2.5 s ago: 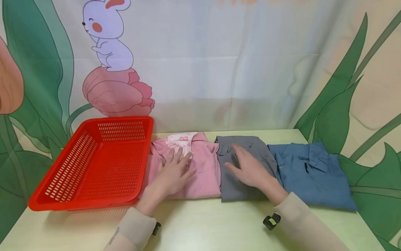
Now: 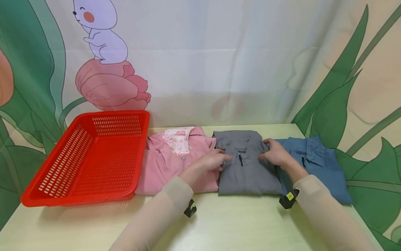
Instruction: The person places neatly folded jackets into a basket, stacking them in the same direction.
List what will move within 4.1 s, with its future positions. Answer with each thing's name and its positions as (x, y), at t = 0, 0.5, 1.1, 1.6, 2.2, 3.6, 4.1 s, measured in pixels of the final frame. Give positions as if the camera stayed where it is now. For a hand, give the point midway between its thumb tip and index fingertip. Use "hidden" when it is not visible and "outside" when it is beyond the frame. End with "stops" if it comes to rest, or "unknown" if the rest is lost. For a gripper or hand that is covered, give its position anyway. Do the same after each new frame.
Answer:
folded gray jacket: (246, 163) (251, 162) (257, 163) (258, 165) (249, 161) (179, 140) (149, 140)
left hand: (220, 151) (217, 150) (222, 149) (223, 151) (217, 147) (154, 121) (129, 121)
right hand: (249, 146) (257, 143) (266, 147) (266, 148) (256, 141) (199, 123) (175, 121)

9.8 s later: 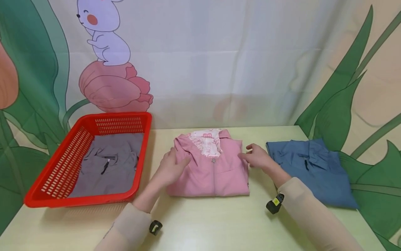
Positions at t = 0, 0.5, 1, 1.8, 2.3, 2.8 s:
folded pink jacket: (210, 165) (208, 166) (210, 167) (211, 166) (205, 155) hidden
left hand: (178, 149) (175, 152) (174, 154) (176, 152) (170, 139) unknown
right hand: (233, 149) (230, 154) (229, 151) (227, 141) (224, 132) unknown

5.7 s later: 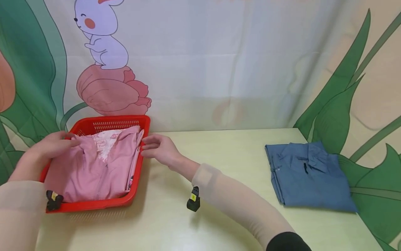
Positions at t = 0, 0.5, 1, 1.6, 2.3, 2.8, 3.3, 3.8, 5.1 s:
folded blue jacket: (309, 176) (309, 176) (309, 176) (309, 176) (309, 176) (308, 175) (298, 173) (280, 172) (240, 174)
right hand: (145, 145) (159, 161) (177, 165) (202, 164) (254, 150) (287, 156) (278, 159) (262, 157) (228, 160)

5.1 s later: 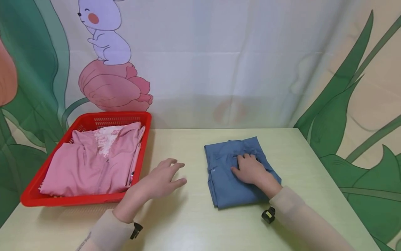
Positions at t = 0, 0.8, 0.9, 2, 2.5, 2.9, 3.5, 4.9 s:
folded blue jacket: (240, 172) (220, 177) (217, 178) (212, 181) (212, 181) (213, 181) (214, 183) (182, 164)
left hand: (183, 168) (185, 168) (185, 168) (181, 163) (180, 161) (179, 160) (181, 163) (152, 141)
right hand: (228, 158) (212, 162) (210, 163) (229, 153) (229, 154) (227, 154) (227, 160) (206, 137)

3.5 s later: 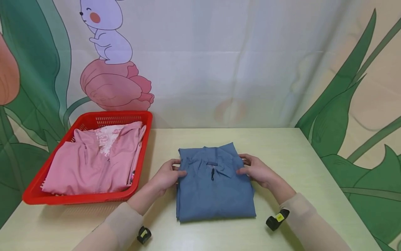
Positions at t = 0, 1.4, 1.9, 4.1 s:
folded blue jacket: (214, 183) (183, 163) (159, 150) (104, 157)
left hand: (182, 163) (153, 140) (132, 132) (87, 145)
right hand: (228, 159) (207, 137) (187, 126) (143, 146)

